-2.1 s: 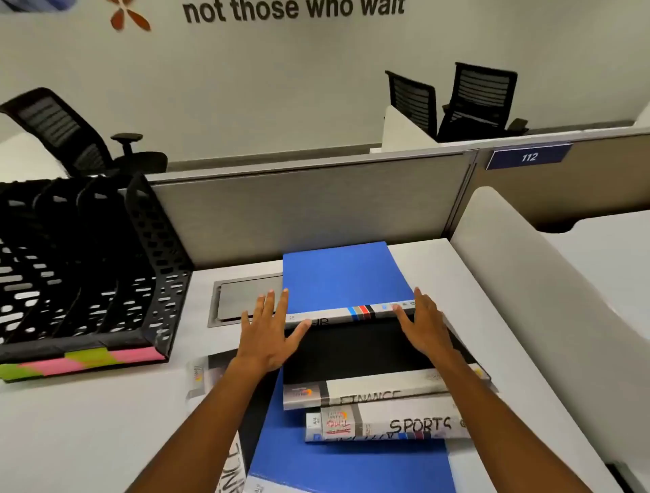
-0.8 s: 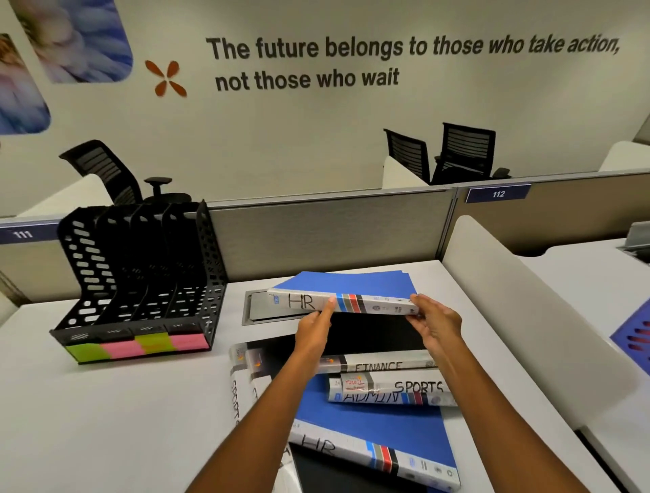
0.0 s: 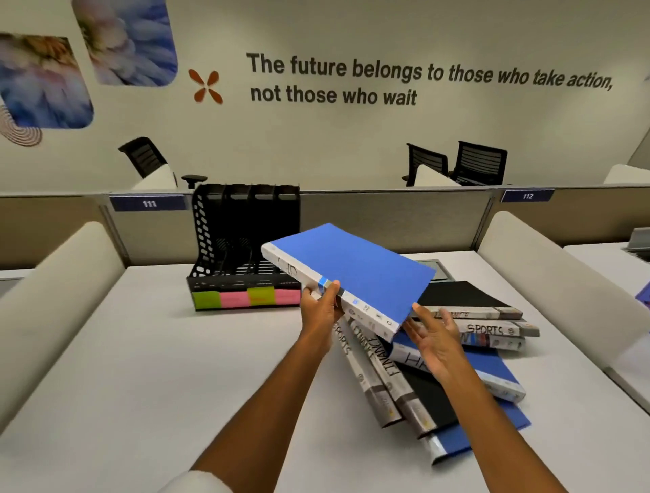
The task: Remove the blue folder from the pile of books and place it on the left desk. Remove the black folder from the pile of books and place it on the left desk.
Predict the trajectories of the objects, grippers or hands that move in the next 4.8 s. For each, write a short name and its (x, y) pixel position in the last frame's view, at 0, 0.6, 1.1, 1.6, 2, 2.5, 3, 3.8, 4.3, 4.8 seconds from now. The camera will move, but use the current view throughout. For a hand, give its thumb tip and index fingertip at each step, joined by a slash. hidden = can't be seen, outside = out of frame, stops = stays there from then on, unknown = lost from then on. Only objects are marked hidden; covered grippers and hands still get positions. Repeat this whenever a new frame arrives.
blue HR folder: (350, 272) (244, 345) (181, 404) (145, 437) (124, 454) (99, 467) (94, 431) stops
black FINANCE folder: (462, 299) (462, 299) (462, 299) (462, 299) (462, 299) (462, 299) (462, 299) (462, 299) (462, 299) (440, 298)
left hand: (337, 284)/(326, 284) (140, 362)/(156, 360) (57, 432)/(67, 415) outside outside (29, 459)/(0, 436) (176, 404)/(167, 361) (366, 332)/(348, 308) (410, 307)/(391, 295) (402, 305)/(391, 313)
right hand: (414, 306)/(438, 305) (288, 389)/(300, 370) (201, 468)/(210, 443) outside/(154, 472) outside (119, 487)/(147, 438) (214, 420)/(237, 368) (409, 355)/(433, 323) (474, 321)/(494, 299) (495, 309)/(512, 306)

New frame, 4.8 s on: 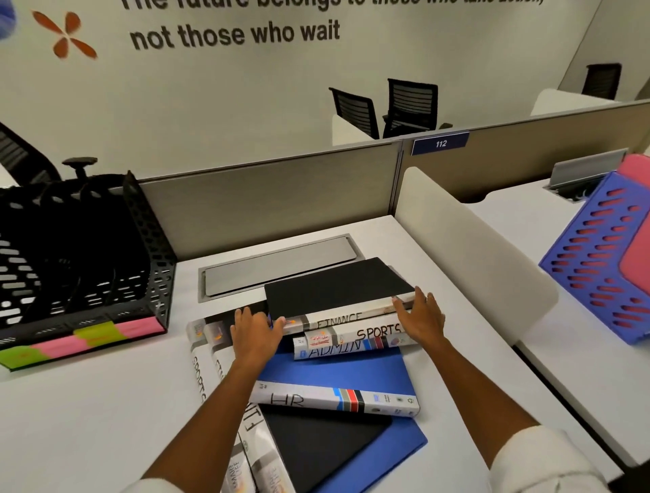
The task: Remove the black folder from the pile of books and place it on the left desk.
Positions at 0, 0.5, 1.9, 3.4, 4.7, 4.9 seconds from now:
black FINANCE folder: (337, 293) (337, 291) (236, 372) outside outside outside
left hand: (280, 318)/(270, 329) (263, 306)/(262, 316) (98, 455)/(112, 431) outside outside outside
right hand: (395, 300)/(417, 290) (417, 291)/(423, 291) (321, 462)/(336, 446) outside outside outside

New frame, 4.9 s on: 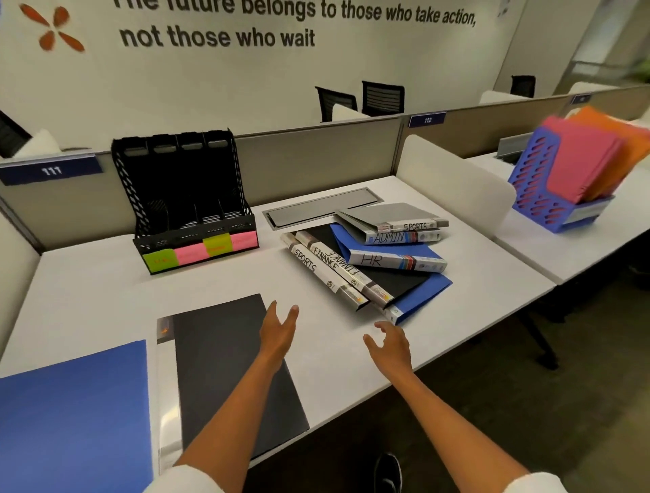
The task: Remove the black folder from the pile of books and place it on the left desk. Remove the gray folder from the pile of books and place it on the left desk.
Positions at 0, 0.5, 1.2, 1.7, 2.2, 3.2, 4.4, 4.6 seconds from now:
gray SPORTS folder: (396, 215) (396, 215) (405, 208) (399, 214) (402, 213) (354, 195) (253, 310) (254, 309)
left hand: (296, 306)/(275, 302) (338, 264)/(317, 261) (388, 219)/(375, 213) (384, 224)/(372, 217) (375, 218)/(368, 210) (356, 202)/(342, 205) (202, 309)/(205, 305) (208, 308)/(206, 308)
right hand: (365, 335)/(374, 324) (414, 290)/(423, 283) (447, 231)/(454, 227) (443, 220)/(454, 214) (448, 212)/(452, 216) (409, 214)/(413, 211) (327, 316)/(326, 290) (328, 301)/(334, 280)

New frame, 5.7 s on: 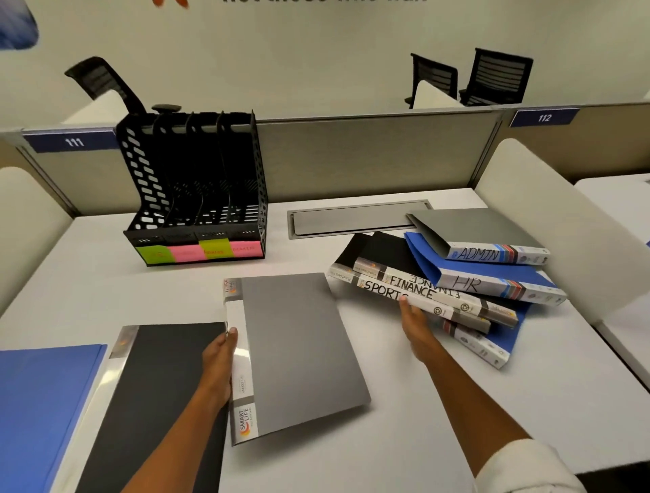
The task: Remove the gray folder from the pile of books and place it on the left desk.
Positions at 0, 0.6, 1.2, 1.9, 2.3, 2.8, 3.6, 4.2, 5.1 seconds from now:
gray SPORTS folder: (295, 351) (314, 362) (310, 410) (335, 420) stops
left hand: (236, 332)/(244, 334) (255, 342)/(261, 344) (265, 380)/(260, 375) (259, 403)/(246, 376) (300, 376)/(290, 353) (390, 292)/(380, 282) (457, 243)/(439, 230) (451, 239)/(440, 225) (437, 222)/(428, 216)
right hand: (402, 296)/(404, 293) (411, 308)/(407, 320) (362, 390)/(361, 393) (355, 432)/(378, 401) (413, 411)/(435, 389) (524, 324)/(538, 313) (535, 250)/(546, 242) (530, 244)/(539, 240) (558, 256)/(554, 260)

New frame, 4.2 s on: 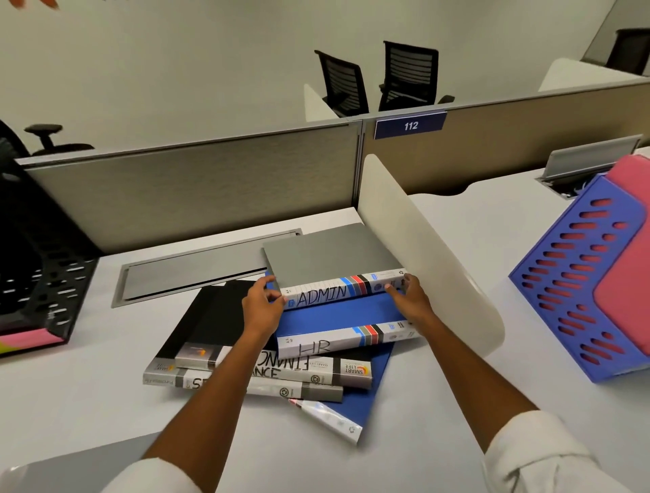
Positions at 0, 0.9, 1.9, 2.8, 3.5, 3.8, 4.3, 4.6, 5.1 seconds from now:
gray-green ADMIN folder: (333, 263) (316, 303) (183, 399) (109, 392) (188, 492) outside outside outside outside
blue HR folder: (340, 320) (340, 320) (340, 320) (340, 320) (338, 281) (335, 283) (325, 297) stops
black FINANCE folder: (266, 335) (266, 335) (266, 335) (266, 335) (291, 324) (288, 325) (284, 345) stops
black SPORTS folder: (236, 376) (236, 376) (236, 376) (236, 376) (284, 361) (273, 361) (266, 381) stops
blue folder: (345, 405) (345, 405) (345, 405) (339, 383) (369, 353) (368, 357) (366, 377) stops
left hand: (285, 298)/(275, 280) (224, 301)/(212, 293) (157, 453)/(133, 445) (66, 445)/(46, 449) outside outside outside outside outside
right hand: (388, 286)/(403, 277) (391, 317)/(392, 320) outside/(288, 449) (341, 384)/(352, 389) (377, 349)/(386, 353) (375, 355)/(396, 352) (362, 446)/(380, 432) outside outside

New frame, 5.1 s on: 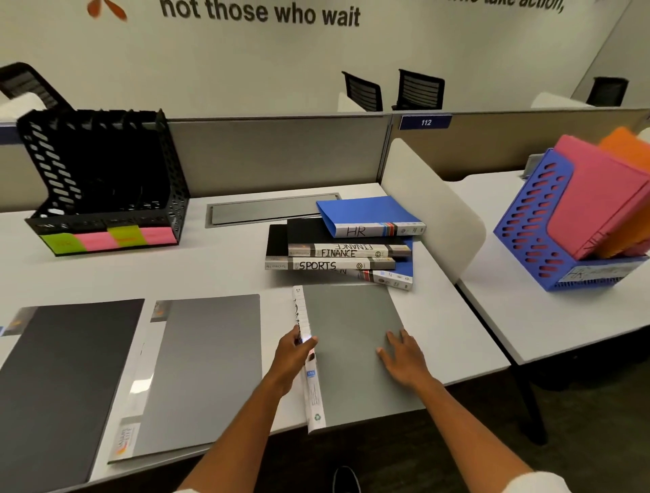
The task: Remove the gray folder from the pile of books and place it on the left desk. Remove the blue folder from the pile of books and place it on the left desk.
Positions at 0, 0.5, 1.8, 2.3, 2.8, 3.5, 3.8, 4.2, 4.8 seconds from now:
blue HR folder: (369, 215) (369, 215) (380, 204) (373, 215) (359, 234) (198, 289) (43, 342) outside outside
left hand: (315, 339)/(311, 328) (299, 286)/(281, 281) (348, 232)/(336, 221) (336, 234)/(331, 227) (310, 244)/(309, 239) (165, 351)/(96, 352) (52, 383)/(77, 363) outside outside
right hand: (379, 347)/(389, 332) (384, 288)/(396, 274) (418, 242)/(422, 235) (425, 227)/(420, 234) (411, 242)/(408, 248) (280, 317)/(286, 315) (179, 346)/(190, 338) (45, 374)/(61, 358) outside/(11, 336)

